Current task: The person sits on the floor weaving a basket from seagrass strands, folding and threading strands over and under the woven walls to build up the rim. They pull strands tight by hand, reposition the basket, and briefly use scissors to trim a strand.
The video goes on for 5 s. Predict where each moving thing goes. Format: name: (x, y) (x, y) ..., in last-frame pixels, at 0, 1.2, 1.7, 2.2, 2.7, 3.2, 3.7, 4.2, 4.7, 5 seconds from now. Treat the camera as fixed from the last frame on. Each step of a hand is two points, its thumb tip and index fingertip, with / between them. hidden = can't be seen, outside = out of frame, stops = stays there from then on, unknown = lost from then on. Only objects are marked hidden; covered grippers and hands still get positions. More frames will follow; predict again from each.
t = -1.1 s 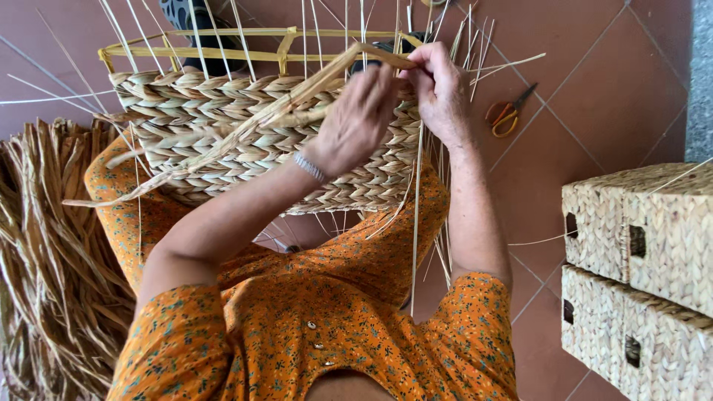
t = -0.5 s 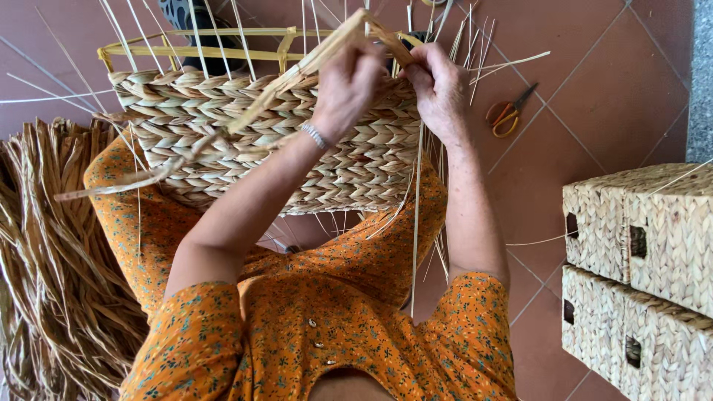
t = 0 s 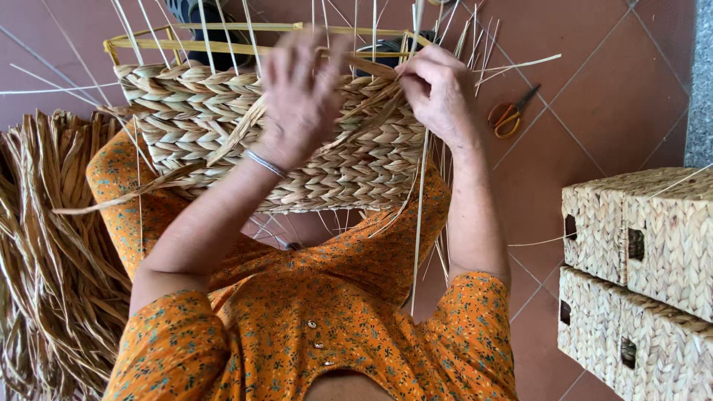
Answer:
long seagrass strand: (252, 116) (233, 126) (243, 129) (260, 165) (295, 152) (319, 123) (211, 117) (237, 57) (230, 33) (229, 55)
shorter seagrass strand: (348, 125) (349, 79) (282, 37) (288, 72) (328, 86) (325, 79) (319, 83) (251, 94) (322, 102) (343, 97)
left hand: (322, 85)/(340, 42) (339, 75)/(349, 57) (380, 48)/(371, 31) (323, 89)/(352, 101) (317, 92)/(322, 77) (310, 109)/(312, 88) (290, 92)/(298, 71) (337, 60)/(343, 17) (296, 38)/(316, 49) (331, 115)/(338, 101)
right hand: (408, 75)/(401, 72) (391, 71)/(383, 65) (403, 62)/(399, 60) (385, 66)/(385, 59) (379, 72)/(383, 78) (375, 58)/(391, 54) (372, 80)/(368, 70) (377, 60)/(379, 53) (375, 56)/(377, 54) (362, 55)/(360, 59)

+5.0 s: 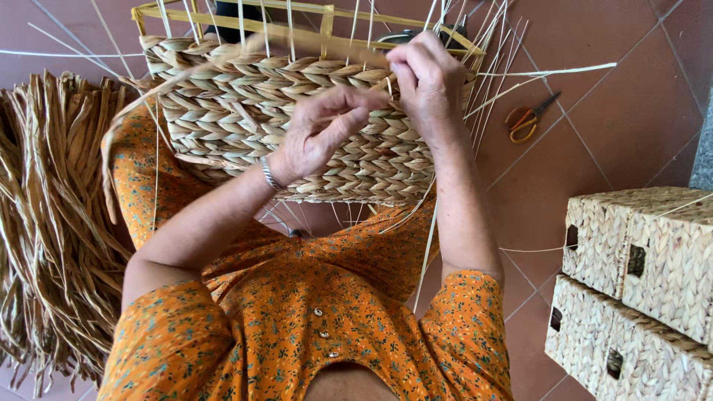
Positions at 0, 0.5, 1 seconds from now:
long seagrass strand: (262, 40) (294, 66) (284, 72)
shorter seagrass strand: (373, 95) (348, 115) (342, 123)
left hand: (362, 114)/(369, 99) (285, 72)/(283, 72) (269, 80)/(266, 77)
right hand: (395, 53)/(394, 57) (399, 42)/(409, 43) (388, 82)/(376, 68)

